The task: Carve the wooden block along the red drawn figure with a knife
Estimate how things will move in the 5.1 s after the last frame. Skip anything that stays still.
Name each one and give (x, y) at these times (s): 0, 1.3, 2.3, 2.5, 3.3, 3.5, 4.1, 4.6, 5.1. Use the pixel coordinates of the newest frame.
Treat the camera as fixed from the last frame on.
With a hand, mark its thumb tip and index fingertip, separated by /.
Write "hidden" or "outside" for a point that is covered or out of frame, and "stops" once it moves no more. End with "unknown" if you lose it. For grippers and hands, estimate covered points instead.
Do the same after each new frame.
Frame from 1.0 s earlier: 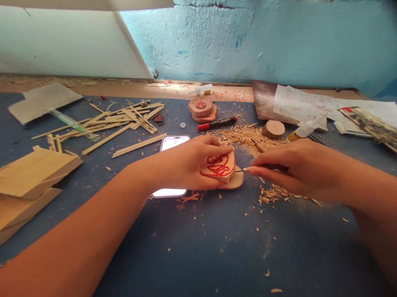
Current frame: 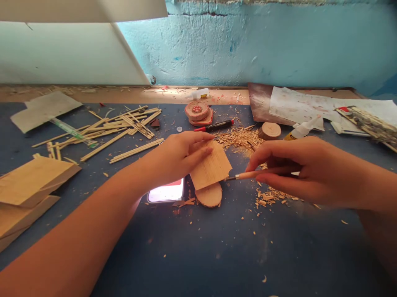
wooden block with red drawn figure: (210, 165) (208, 157) (216, 162) stops
wood-handled carving knife: (257, 174) hidden (262, 166) (255, 174) (221, 180) (222, 180) (227, 175) (225, 176) (224, 178)
plain oval wood slice: (209, 194) hidden (231, 185) stops
left hand: (216, 150)/(215, 140) (216, 176)/(218, 139) (222, 184)/(229, 148) (221, 184)/(230, 151) (223, 185)/(230, 155) (223, 186)/(229, 155) (221, 184)/(231, 150) stops

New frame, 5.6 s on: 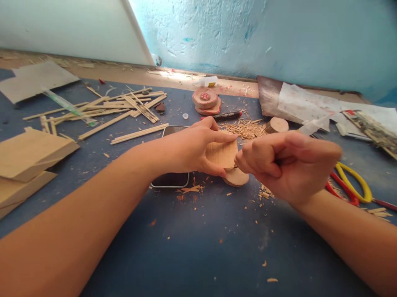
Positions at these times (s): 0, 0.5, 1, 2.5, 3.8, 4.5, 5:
wood-handled carving knife: (236, 166) (237, 164) (235, 163) (240, 165) (258, 168) (245, 167) (240, 163)
left hand: (227, 175)/(236, 147) (228, 176)/(234, 153) (227, 176)/(239, 146) (227, 175)/(233, 154) (243, 143)/(222, 135) (239, 150)/(233, 146) (239, 150)/(233, 148)
right hand: (272, 132)/(287, 175) (275, 116)/(281, 160) (292, 116)/(297, 174) (284, 116)/(282, 162) (335, 109)/(323, 165) (291, 131)/(304, 177) (288, 134)/(297, 171)

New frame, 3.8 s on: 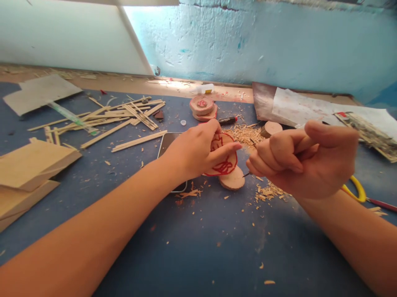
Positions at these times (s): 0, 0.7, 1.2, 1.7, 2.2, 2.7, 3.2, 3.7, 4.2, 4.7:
wood-handled carving knife: (249, 172) (236, 172) (233, 169) (256, 171) (260, 170) (260, 168) (261, 167) (266, 170) (286, 163) (241, 172)
left hand: (238, 148)/(218, 140) (234, 154)/(229, 151) (235, 154)/(229, 153) (234, 154)/(228, 154) (180, 161)/(179, 126) (177, 150)/(177, 127) (182, 128)/(183, 124) (225, 178)/(236, 155) (225, 178)/(237, 150) (224, 180)/(240, 152)
right hand: (309, 120)/(308, 169) (271, 140)/(291, 180) (271, 142)/(285, 174) (241, 173)/(233, 174) (247, 167)/(232, 169) (245, 165)/(233, 168) (245, 165)/(233, 168) (247, 164)/(239, 170) (306, 142)/(305, 185) (292, 162)/(290, 198)

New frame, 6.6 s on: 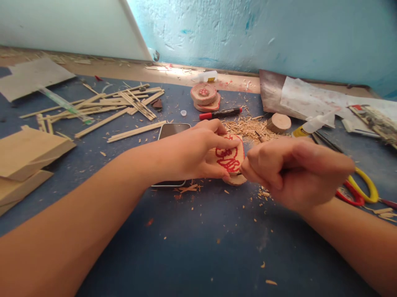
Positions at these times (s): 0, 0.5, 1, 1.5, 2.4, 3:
right hand: (282, 141)/(288, 187) (309, 114)/(320, 181) (304, 140)/(305, 203) (287, 160)/(282, 204) (286, 146)/(283, 191) (292, 145)/(298, 204)

